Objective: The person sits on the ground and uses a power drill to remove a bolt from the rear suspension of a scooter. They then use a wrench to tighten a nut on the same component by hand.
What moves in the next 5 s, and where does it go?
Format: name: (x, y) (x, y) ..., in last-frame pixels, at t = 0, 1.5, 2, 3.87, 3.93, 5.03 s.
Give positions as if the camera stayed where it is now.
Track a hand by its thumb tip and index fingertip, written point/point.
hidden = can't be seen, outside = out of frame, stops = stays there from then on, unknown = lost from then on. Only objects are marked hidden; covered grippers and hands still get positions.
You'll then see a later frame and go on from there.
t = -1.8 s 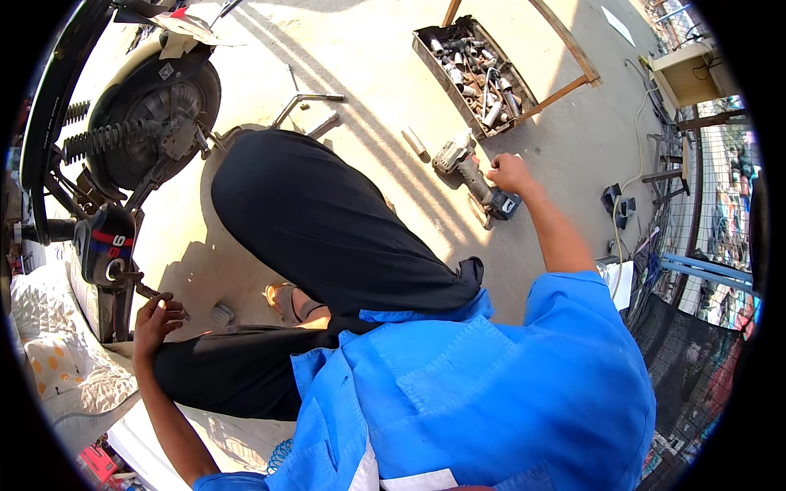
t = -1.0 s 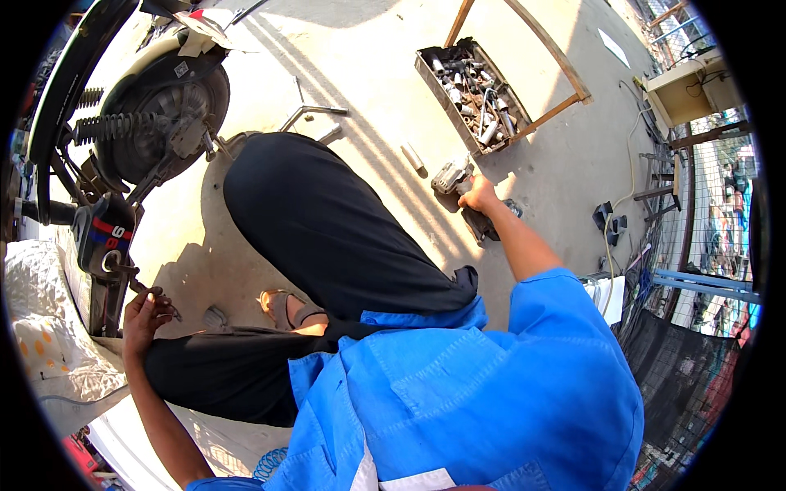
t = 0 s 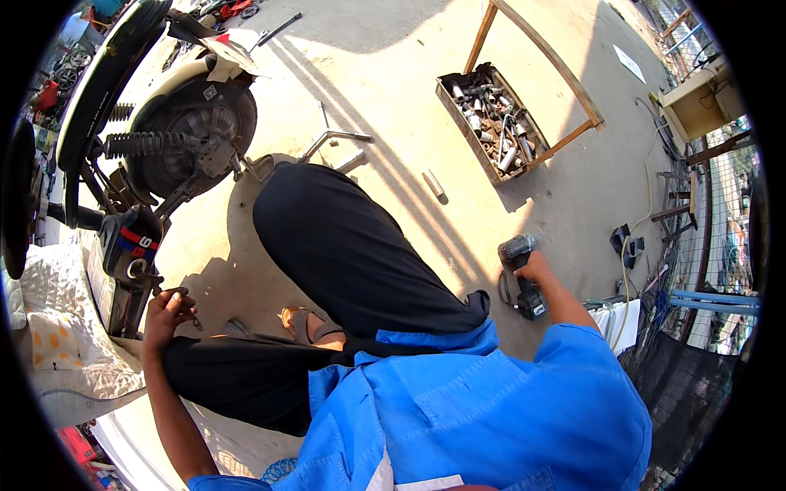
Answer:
cordless impact drill: (521, 273) (490, 262) (490, 262) (490, 262) (490, 262) hidden
left hand: (177, 294)/(185, 293) (182, 295)/(189, 296) (206, 238)/(207, 233) (245, 223)/(247, 219) (243, 225)/(245, 221) (237, 203)/(247, 202)
right hand: (516, 274)/(529, 262) (441, 183)/(447, 186) (242, 188)/(249, 169) (284, 194)/(294, 173) (283, 192)/(292, 172) (254, 209)/(254, 195)

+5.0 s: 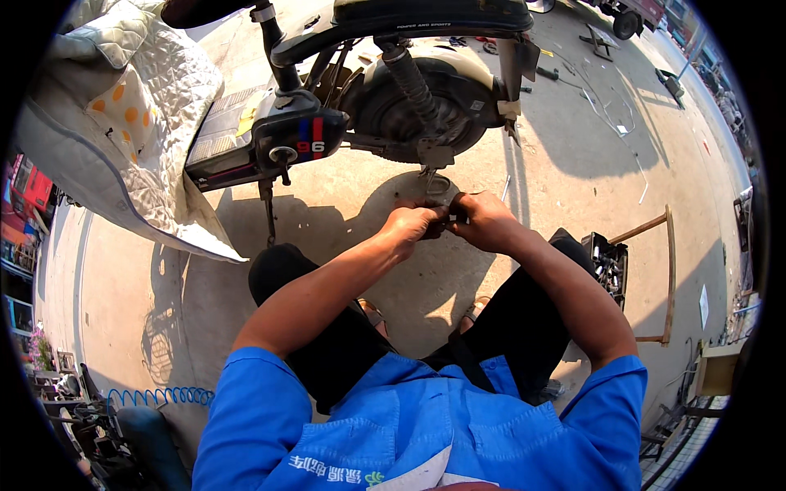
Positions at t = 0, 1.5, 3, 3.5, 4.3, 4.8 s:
left hand: (444, 207)/(445, 212) (449, 296)/(441, 288) (437, 286)/(433, 282) (437, 283)/(433, 279) (424, 178)/(424, 178) (420, 165)/(428, 166)
right hand: (453, 225)/(458, 214) (453, 155)/(457, 154) (428, 147)/(438, 150) stops

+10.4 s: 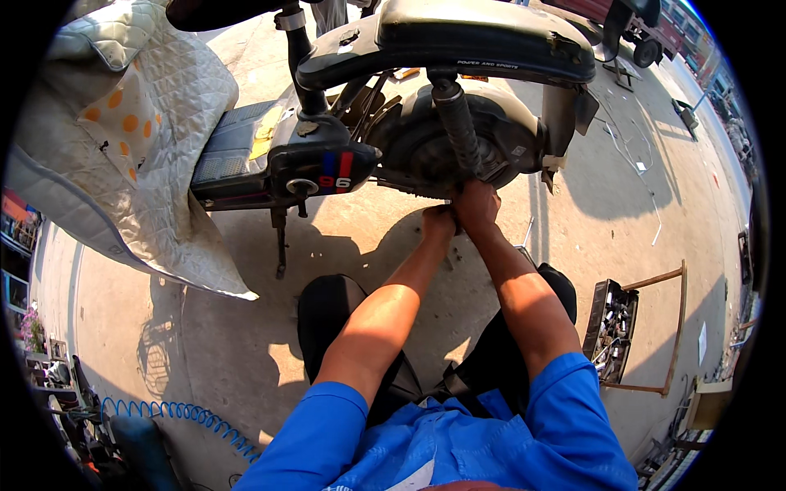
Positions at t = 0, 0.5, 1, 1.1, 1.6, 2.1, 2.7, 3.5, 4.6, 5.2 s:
left hand: (449, 212)/(455, 221) (450, 213)/(457, 220) (449, 213)/(457, 218) (449, 213)/(456, 218) (450, 212)/(458, 216) (451, 215)/(457, 221) (452, 212)/(456, 219) (449, 207)/(457, 210) (417, 181)/(427, 183) (402, 174)/(417, 175)
right hand: (455, 186)/(466, 193) (455, 188)/(466, 194) (455, 186)/(467, 193) (456, 187)/(466, 193) (454, 187)/(467, 194) (454, 186)/(466, 193) (455, 185)/(467, 194) (468, 189)/(475, 194) (559, 373)/(562, 370) (544, 443)/(547, 445)

